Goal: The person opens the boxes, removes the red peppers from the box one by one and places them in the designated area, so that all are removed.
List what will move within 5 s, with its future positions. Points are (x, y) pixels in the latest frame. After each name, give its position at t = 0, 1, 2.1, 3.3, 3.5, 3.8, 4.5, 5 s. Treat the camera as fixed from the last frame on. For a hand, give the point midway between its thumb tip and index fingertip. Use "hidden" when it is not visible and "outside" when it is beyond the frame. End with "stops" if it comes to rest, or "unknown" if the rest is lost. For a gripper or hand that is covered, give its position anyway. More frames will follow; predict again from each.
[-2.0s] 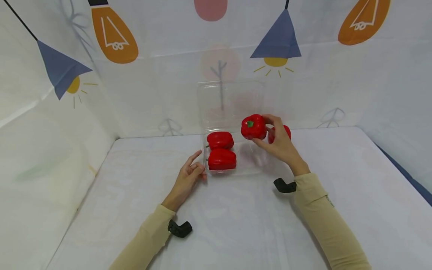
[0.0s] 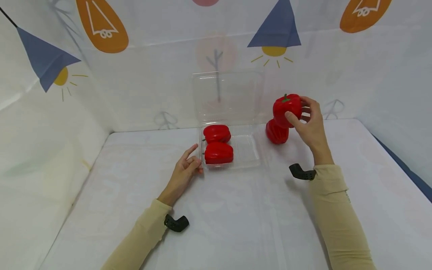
red bell pepper: (288, 110) (299, 113) (302, 123) (300, 128) stops
right hand: (296, 104) (311, 105) (315, 115) (311, 120) (312, 119) (312, 119) (310, 120) (309, 122)

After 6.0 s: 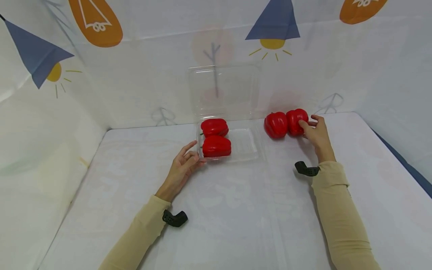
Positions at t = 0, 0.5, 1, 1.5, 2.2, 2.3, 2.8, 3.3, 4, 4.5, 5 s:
right hand: (312, 116) (314, 111) (313, 102) (300, 103) (272, 112) (268, 115) (251, 125) (244, 129) (228, 142) (221, 146) (220, 148)

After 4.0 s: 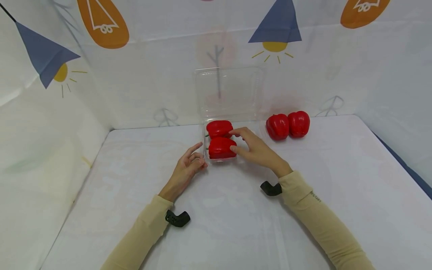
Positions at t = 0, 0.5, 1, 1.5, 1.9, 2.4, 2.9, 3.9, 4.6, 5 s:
right hand: (231, 142) (224, 146) (223, 148) (222, 148) (223, 148) (223, 146) (225, 142) (226, 141) (228, 140) (231, 140)

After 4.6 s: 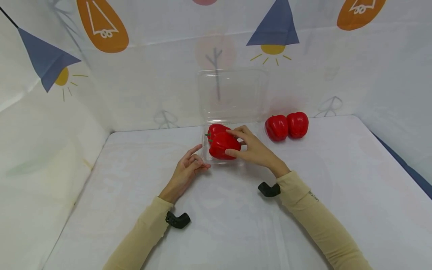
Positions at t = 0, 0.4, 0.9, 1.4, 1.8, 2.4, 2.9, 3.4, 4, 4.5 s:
red bell pepper: (225, 146) (227, 143) (230, 142) (235, 138) (239, 140) (246, 140) (250, 143) (254, 142) (261, 141) (268, 138)
left hand: (201, 153) (201, 153) (198, 160) (196, 163) stops
right hand: (227, 142) (230, 141) (233, 138) (240, 135) (245, 135) (253, 134) (258, 137) (261, 136) (268, 135) (276, 133)

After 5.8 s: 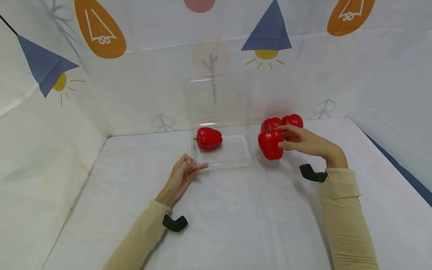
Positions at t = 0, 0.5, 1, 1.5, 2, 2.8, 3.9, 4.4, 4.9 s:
red bell pepper: (271, 144) (276, 146) (278, 148) (279, 150) stops
right hand: (281, 139) (285, 141) (288, 144) (289, 145) (289, 145) (291, 146) (291, 145) (294, 138) (290, 131)

